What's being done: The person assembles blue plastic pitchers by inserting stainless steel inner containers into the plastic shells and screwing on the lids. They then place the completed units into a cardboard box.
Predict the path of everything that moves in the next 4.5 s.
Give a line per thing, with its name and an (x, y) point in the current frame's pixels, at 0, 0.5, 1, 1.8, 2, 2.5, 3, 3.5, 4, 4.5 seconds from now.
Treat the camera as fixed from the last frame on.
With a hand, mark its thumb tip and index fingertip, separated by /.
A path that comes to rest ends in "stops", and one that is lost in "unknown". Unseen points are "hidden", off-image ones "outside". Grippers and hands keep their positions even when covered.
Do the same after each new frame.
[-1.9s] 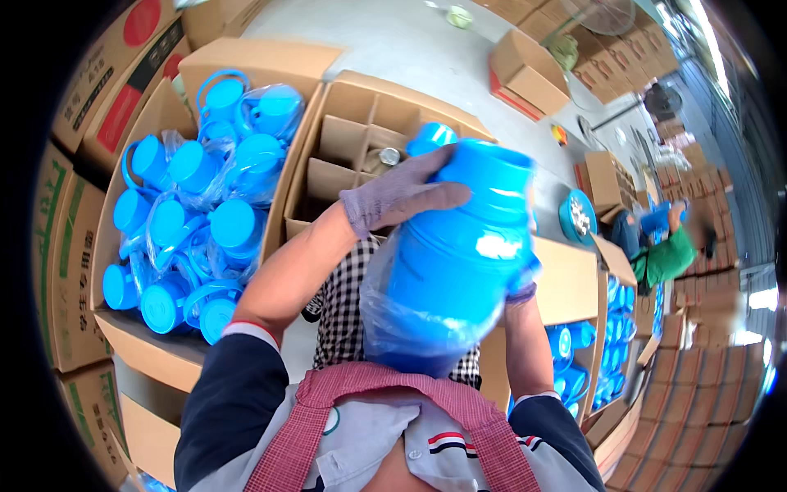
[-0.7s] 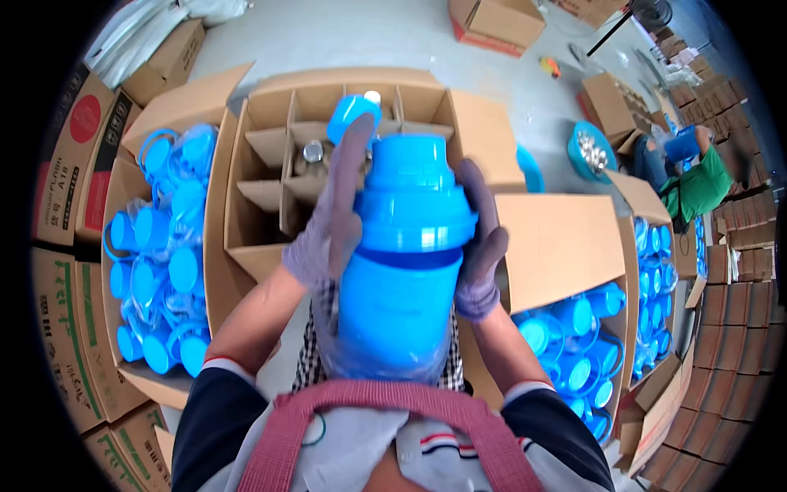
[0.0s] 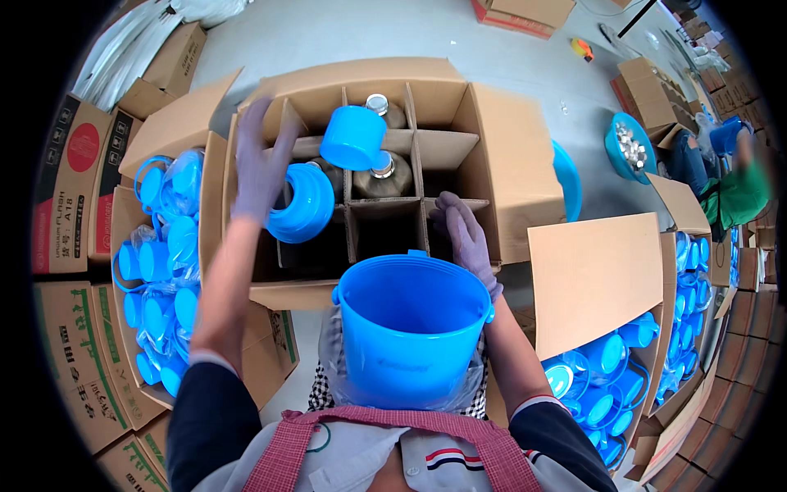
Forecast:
blue screw-on shoulder lid: (299, 203) (294, 202) (294, 202) (252, 106) (584, 104) (568, 214) hidden (406, 254) (391, 295) (402, 273)
shiny silver inner container: (381, 113) (382, 115) (524, 19) (501, 144) (499, 211) (495, 129) (365, 121) hidden hidden hidden
left hand: (303, 130)/(278, 103) (383, 115)/(380, 86) unknown
right hand: (449, 210)/(445, 194) (432, 223)/(432, 208) (562, 135)/(486, 84) (537, 224)/(484, 187) (533, 225)/(482, 186) (520, 215)/(481, 186) (507, 211)/(483, 159) (510, 177)/(446, 140) (412, 258)/(395, 204) (489, 211)/(456, 196)

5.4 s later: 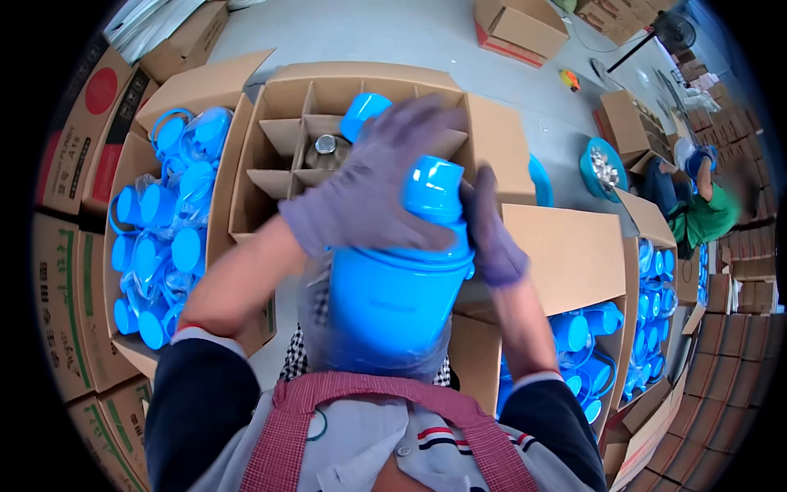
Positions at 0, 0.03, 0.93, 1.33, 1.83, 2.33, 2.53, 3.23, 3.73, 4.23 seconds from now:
blue plastic pitcher shell: (391, 310) (391, 310) (386, 305) (389, 309) (322, 325) (349, 377) (347, 363) (163, 200) (119, 173) (149, 169)
blue screw-on shoulder lid: (416, 209) (405, 204) (427, 204) (429, 207) (236, 190) (224, 339) (213, 346) (174, 323) (107, 204) (140, 147)
shiny silver inner container: hidden hidden hidden hidden hidden hidden hidden hidden (96, 226) (129, 143)
left hand: (439, 215)/(454, 115) (408, 204)/(413, 111) (426, 205)/(418, 104) (434, 197)/(414, 107) (187, 180)/(238, 145) (187, 311)/(218, 293) (175, 342)/(200, 317) (156, 354)/(163, 322) (92, 213)/(87, 225) (133, 141)/(121, 138)
right hand: (480, 175)/(432, 184) (493, 176)/(441, 183) (464, 201)/(461, 181) (439, 205)/(439, 170) (447, 355)/(461, 329) (412, 437)/(426, 418) (420, 404)/(430, 378) (217, 243)/(226, 206) (120, 215)/(122, 203) (138, 155)/(139, 157)

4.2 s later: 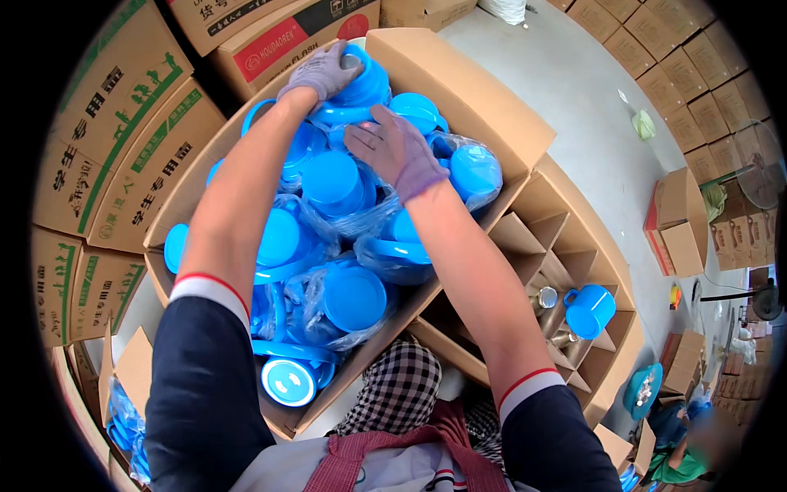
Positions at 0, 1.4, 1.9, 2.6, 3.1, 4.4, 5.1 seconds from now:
blue plastic pitcher shell: (344, 113) (356, 128) stops
blue screw-on shoulder lid: (354, 80) (346, 103) stops
shiny silver inner container: (350, 64) (341, 87) (341, 87) (341, 87) (341, 87) hidden hidden
blue plastic pitcher shell: (421, 135) (578, 195) (526, 353) (517, 368) (528, 373) (570, 406) outside
blue screw-on shoulder lid: (418, 124) (538, 89) (477, 313) (482, 337) (498, 347) (619, 363) (569, 444)
blue cup cap with handle: (413, 112) (481, 12) (429, 272) (445, 302) (462, 308) (356, 99) (356, 99)
left hand: (361, 70)/(343, 46) outside/(500, 25) (399, 283)/(444, 204) (433, 307)/(452, 253) (441, 326)/(496, 260) (426, 127)/(434, 80) (531, 476)/(560, 438)
right hand: (376, 114)/(367, 109) (585, 226)/(609, 205) (544, 353)/(565, 324) (515, 394)/(518, 350) (539, 386)/(540, 343) (629, 425)/(646, 394) (579, 444)/(598, 429)

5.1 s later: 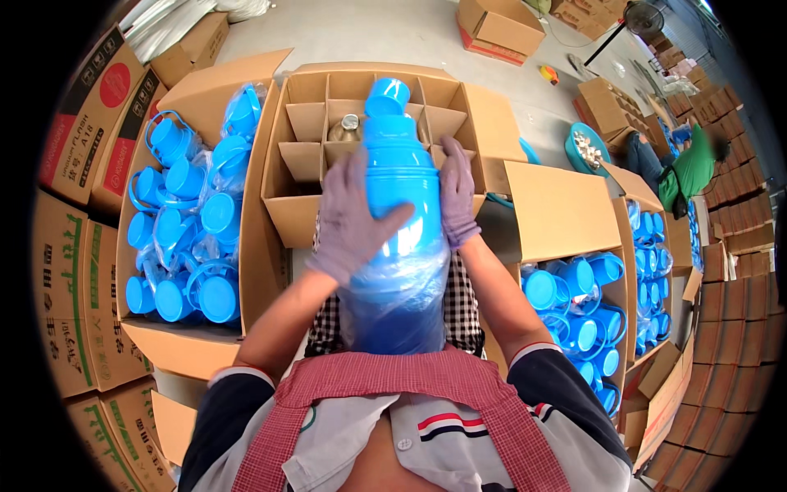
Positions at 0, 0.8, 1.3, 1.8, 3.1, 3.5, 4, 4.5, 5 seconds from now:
blue plastic pitcher shell: (396, 264) (427, 204) stops
blue screw-on shoulder lid: (396, 150) (453, 114) (422, 155) (441, 148) (573, 49) (568, 44) outside (444, 117) (461, 123)
shiny silver inner container: (347, 130) (347, 130) (337, 113) (478, 48) (510, 100) (490, 94) (432, 60) hidden hidden
left hand: (404, 202)/(368, 148) (342, 97)/(337, 86) (330, 120)/(323, 92) (538, 10)/outside (522, 105)/(572, 43) (507, 107)/(551, 29) outside (448, 104)/(445, 88) (470, 141)/(478, 97)
right hand: (450, 162)/(454, 139) (463, 102)/(477, 88) (443, 148)/(461, 128) (518, 106)/(462, 86) (505, 158)/(495, 141) (487, 149)/(502, 135) (470, 127)/(462, 118) (468, 100)/(434, 105) (452, 125)/(428, 102)

